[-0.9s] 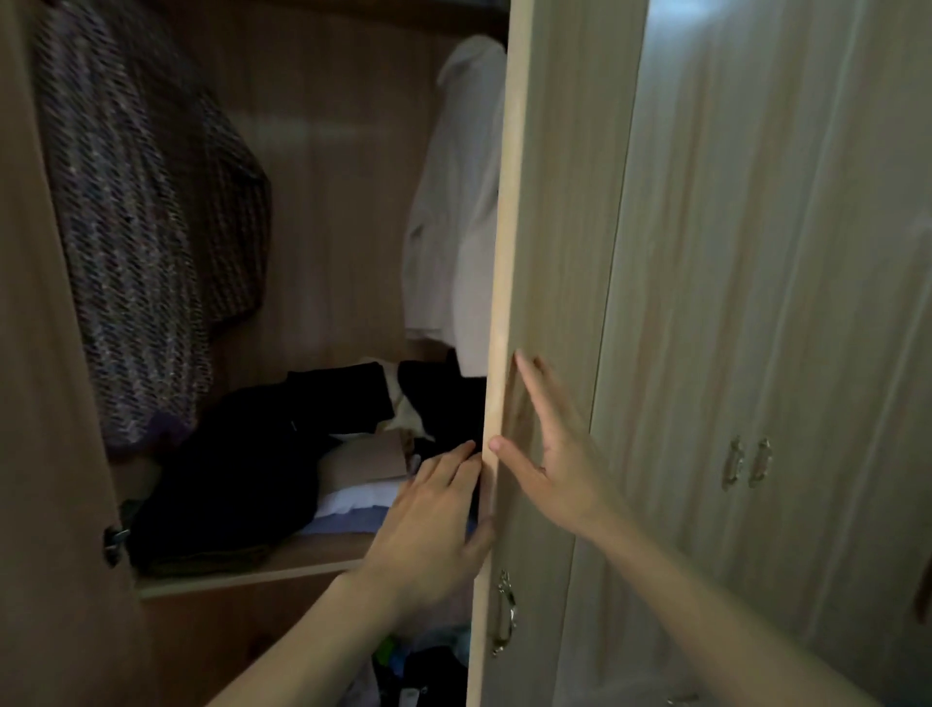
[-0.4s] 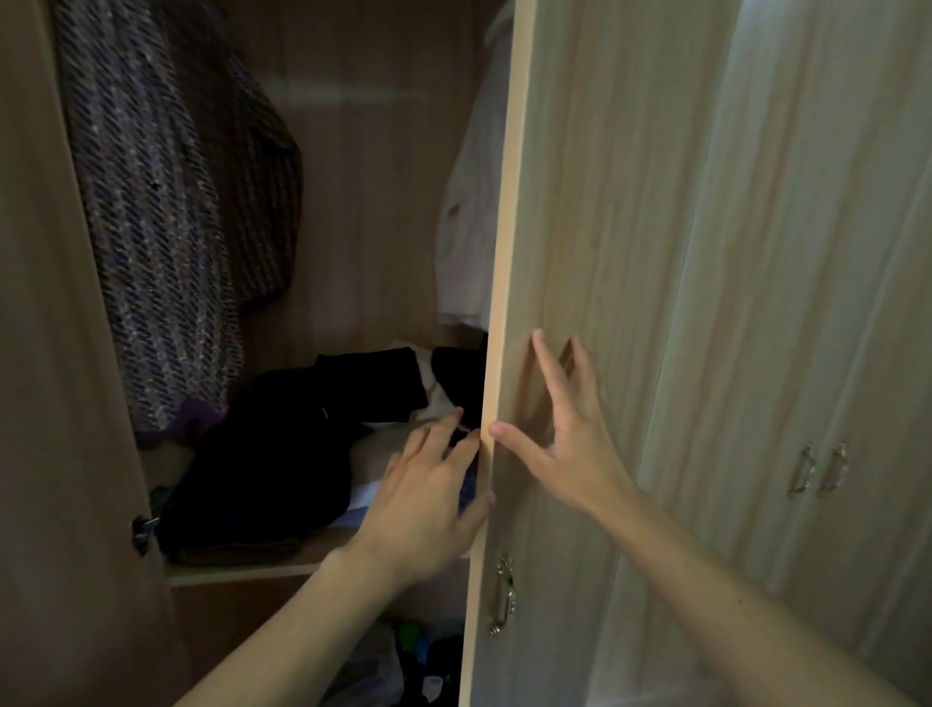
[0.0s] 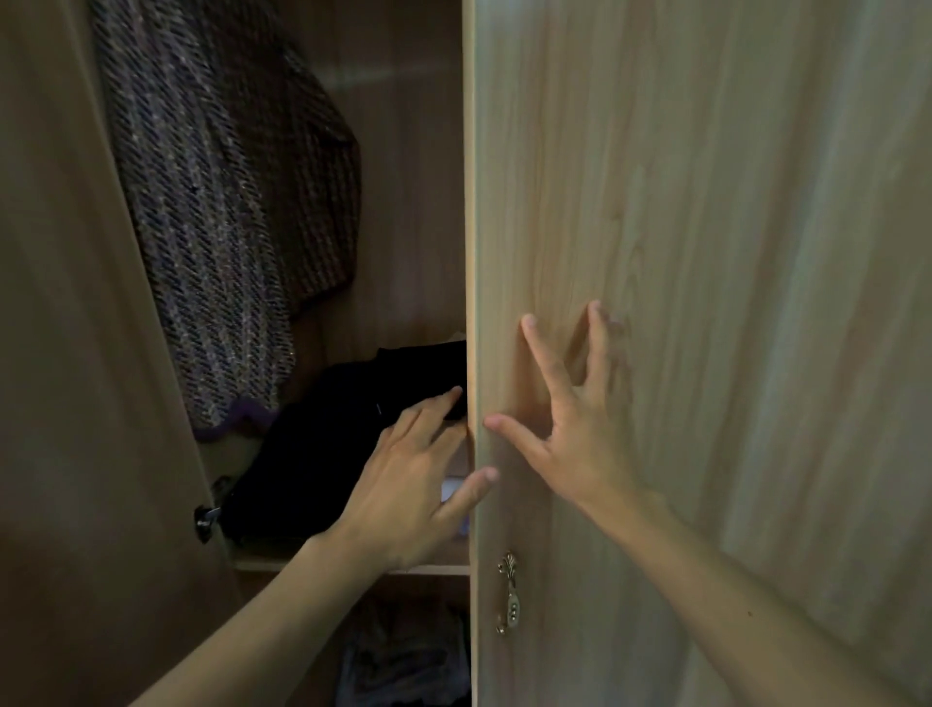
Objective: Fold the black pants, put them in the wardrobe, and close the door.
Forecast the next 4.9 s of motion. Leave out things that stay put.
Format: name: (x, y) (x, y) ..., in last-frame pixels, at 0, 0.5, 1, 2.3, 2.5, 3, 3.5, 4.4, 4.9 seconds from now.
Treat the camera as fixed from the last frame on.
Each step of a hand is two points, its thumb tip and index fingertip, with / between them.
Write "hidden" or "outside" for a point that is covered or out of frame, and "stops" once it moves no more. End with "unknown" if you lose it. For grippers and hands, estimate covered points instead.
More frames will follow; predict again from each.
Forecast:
light wooden wardrobe door with metal handle: (619, 350) (602, 321) (587, 307) (566, 295) stops
light wooden wardrobe door with metal handle: (80, 364) (80, 364) (80, 364) (80, 364) (80, 364) (80, 364) outside (91, 348) (199, 328)
left hand: (493, 468)/(483, 413) (480, 430)/(466, 380) (461, 392)/(458, 361) (383, 415)/(368, 368) (302, 432)/(296, 372) outside outside outside (122, 441)/(5, 284)
right hand: (488, 413)/(537, 316) (479, 394)/(518, 306) (470, 374)/(506, 293) (401, 407)/(418, 343) (347, 428)/(370, 356) outside/(5, 458) outside outside/(29, 459) (184, 523)/(268, 415)

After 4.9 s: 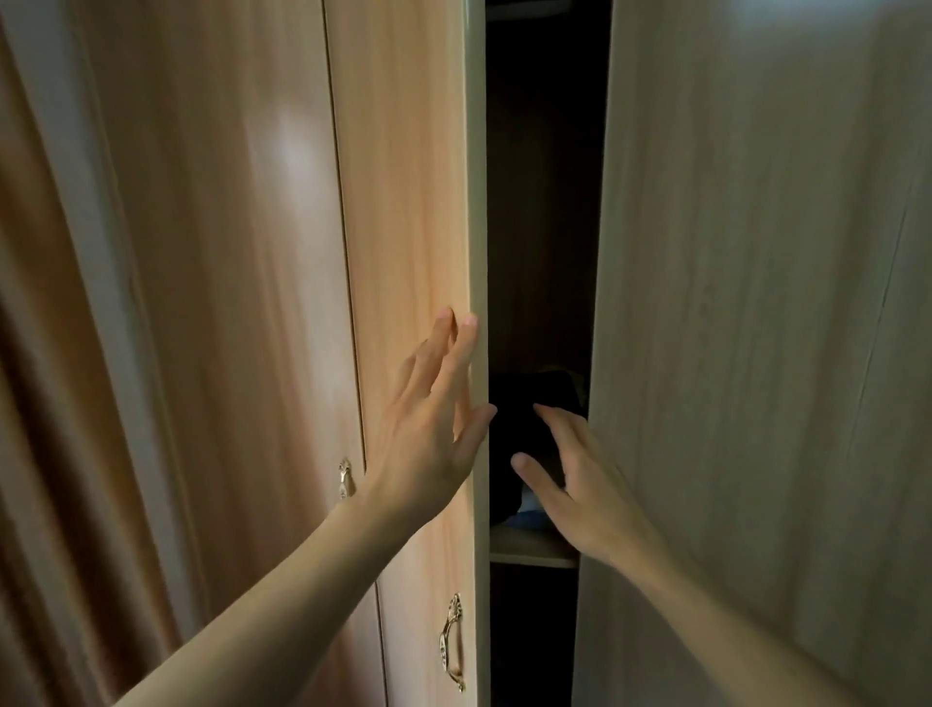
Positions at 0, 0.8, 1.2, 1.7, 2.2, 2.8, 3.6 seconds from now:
light wooden wardrobe door with metal handle: (415, 350) (458, 327) (462, 325) (458, 324) (450, 318) (441, 315) (439, 315)
left hand: (496, 401)/(467, 315) (558, 376)/(557, 316) (556, 385)/(553, 323) (564, 400)/(561, 324) (567, 401)/(564, 320) (570, 403)/(570, 330) (568, 403)/(568, 330)
right hand: (515, 453)/(531, 399) (559, 426)/(565, 375) (572, 412)/(584, 372) (582, 396)/(634, 340) (611, 394)/(635, 329) (588, 389)/(618, 320) (604, 388)/(616, 323)

